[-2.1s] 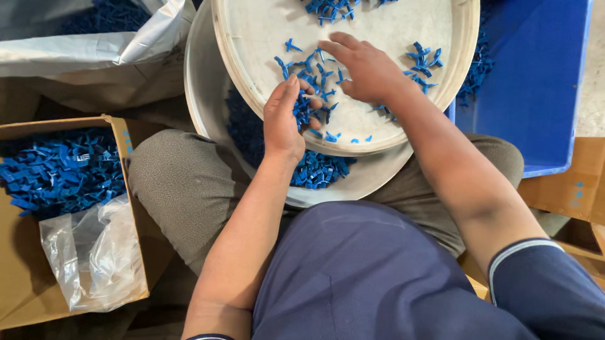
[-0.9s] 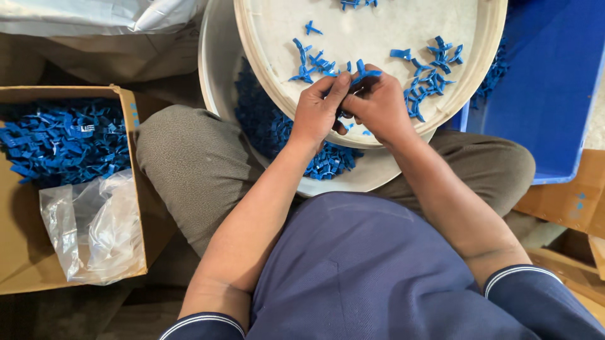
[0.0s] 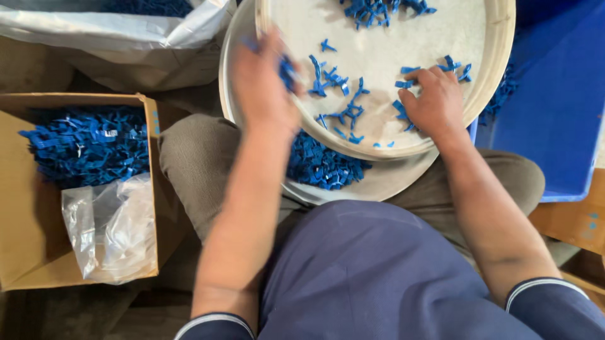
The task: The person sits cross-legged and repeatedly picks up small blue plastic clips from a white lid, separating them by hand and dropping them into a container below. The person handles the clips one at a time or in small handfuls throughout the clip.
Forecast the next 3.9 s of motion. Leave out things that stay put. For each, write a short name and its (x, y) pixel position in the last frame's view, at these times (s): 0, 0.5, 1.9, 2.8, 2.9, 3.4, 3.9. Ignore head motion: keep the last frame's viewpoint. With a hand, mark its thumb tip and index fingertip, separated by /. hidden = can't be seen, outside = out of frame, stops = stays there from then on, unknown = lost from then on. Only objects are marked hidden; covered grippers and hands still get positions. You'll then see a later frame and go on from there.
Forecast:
curved blue plastic clip: (410, 71) (416, 54) stops
small bunch of blue plastic clips: hidden hidden (331, 56) (337, 64) (336, 62) (320, 68) (316, 71)
left hand: (265, 19)/(266, 32) (271, 14)/outside (329, 74)/(328, 59) (331, 80)/(332, 70) (340, 69)/(341, 62) (331, 88)/(329, 71) (329, 86)/(320, 74)
right hand: (400, 90)/(407, 75) (342, 86)/(343, 73) (360, 76)/(365, 81) (349, 67)/(344, 75) (365, 46)/(352, 59) (353, 112)/(342, 92) (346, 103)/(343, 82)

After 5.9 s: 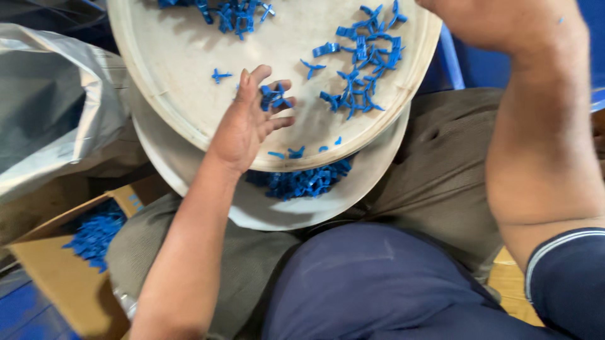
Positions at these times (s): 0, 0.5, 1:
left hand: (248, 78)/(276, 69) (298, 97)/(237, 56) (234, 75)/(223, 57)

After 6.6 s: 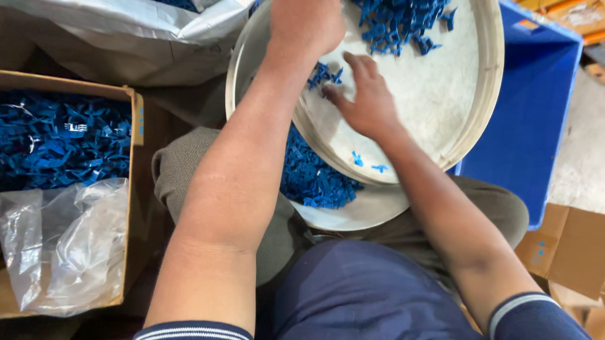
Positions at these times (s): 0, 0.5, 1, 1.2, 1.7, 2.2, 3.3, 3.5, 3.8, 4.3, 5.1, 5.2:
small cluster of blue plastic clips: (323, 76) (343, 76) (362, 75) outside hidden hidden hidden hidden hidden hidden hidden hidden
handful of blue plastic clips: hidden hidden hidden hidden hidden hidden (409, 81) (402, 78) (371, 65) (381, 60) (388, 65) (389, 64)
round white lid: hidden (368, 46) (368, 54) (364, 51) (370, 59) (386, 56) (381, 43) stops
right hand: (324, 87)/(345, 50) (316, 85)/(318, 79) (355, 44)/(360, 45) outside outside outside (432, 85)/(427, 74) (434, 66)/(424, 61) (410, 67)/(419, 54) (406, 54)/(397, 59) (394, 69)/(382, 69) (390, 73)/(379, 70)

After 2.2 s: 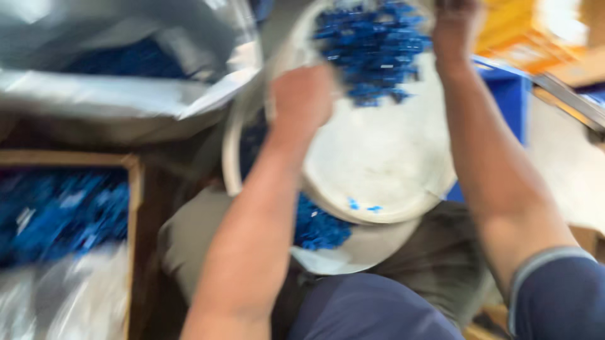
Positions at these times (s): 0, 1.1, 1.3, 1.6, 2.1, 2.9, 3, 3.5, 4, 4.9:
handful of blue plastic clips: hidden (395, 134) (389, 132) (359, 118) (367, 115) (375, 122) (376, 122) (372, 117) (368, 111) hidden
left hand: (324, 83)/(321, 85) (368, 152)/(383, 109) (385, 145)/(384, 115) (364, 121)/(358, 121) (376, 113)/(370, 124) (387, 97)/(378, 100) (387, 98)/(377, 97) (388, 91)/(380, 89) (386, 84)/(379, 94) (382, 137)/(366, 120)
right hand: outside (415, 134)/(410, 125) (415, 120)/(405, 116) (393, 119)/(399, 107) (389, 111)/(381, 113) (381, 123)/(369, 121) (378, 127)/(367, 123) (382, 123)/(384, 105) (387, 122)/(384, 122) (406, 117)/(407, 112)

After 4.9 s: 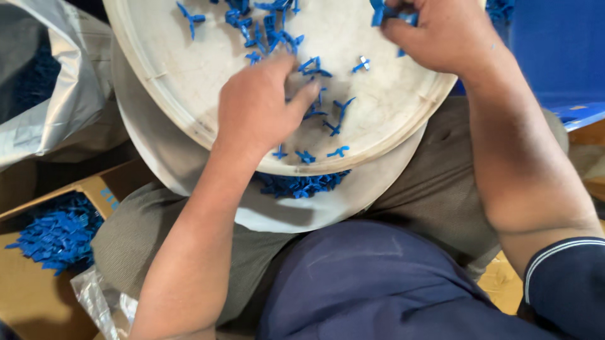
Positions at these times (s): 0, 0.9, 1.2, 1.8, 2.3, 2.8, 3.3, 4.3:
handful of blue plastic clips: hidden hidden hidden (295, 86) (288, 82) (298, 92) (306, 100) (296, 67)
Y-shaped blue plastic clip: (383, 11) (375, 41) (399, 38) (429, 7) stops
left hand: (324, 91)/(301, 72) (326, 127)/(321, 118) (330, 128)/(334, 114) (302, 55)/(306, 62) (290, 36)/(293, 59) (298, 48)/(295, 58) (300, 43)/(318, 62) (299, 46)/(306, 57)
right hand: (384, 29)/(386, 19) (359, 56)/(358, 43) (382, 50)/(388, 43) (370, 73)/(371, 58) (333, 98)/(333, 79) (352, 68)/(355, 68) (340, 98)/(331, 73) (315, 122)/(316, 113)

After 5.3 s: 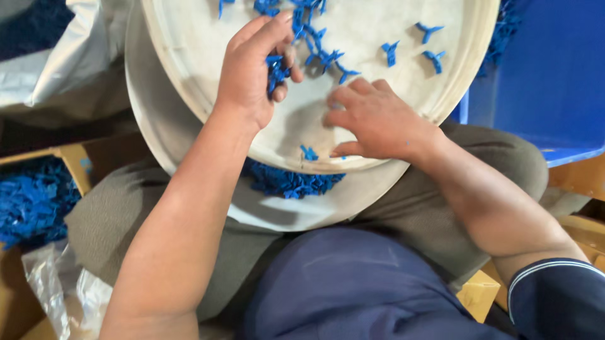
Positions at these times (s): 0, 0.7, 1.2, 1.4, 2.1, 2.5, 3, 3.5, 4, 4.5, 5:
handful of blue plastic clips: (276, 73) (295, 79) (292, 78) (290, 77) (285, 75) (280, 90) (272, 57) (252, 72) (249, 73) (262, 61) (270, 63)
left hand: (287, 18)/(288, 38) (313, 48)/(306, 55) (316, 52)/(309, 70) (327, 59)/(326, 80) (296, 42)/(296, 53) (290, 38)/(291, 61) (277, 3)/(277, 12) (258, 23)/(253, 26) (236, 24)/(244, 36) (264, 14)/(266, 22) (277, 18)/(278, 27)
right hand: (345, 149)/(336, 125) (356, 113)/(361, 105) (325, 85)/(337, 74) (323, 103)/(333, 79) (346, 74)/(356, 61) (339, 75)/(344, 69) (365, 91)/(385, 89) (303, 89)/(311, 73) (311, 103)/(294, 64) (308, 111)/(299, 98) (316, 95)/(312, 84)

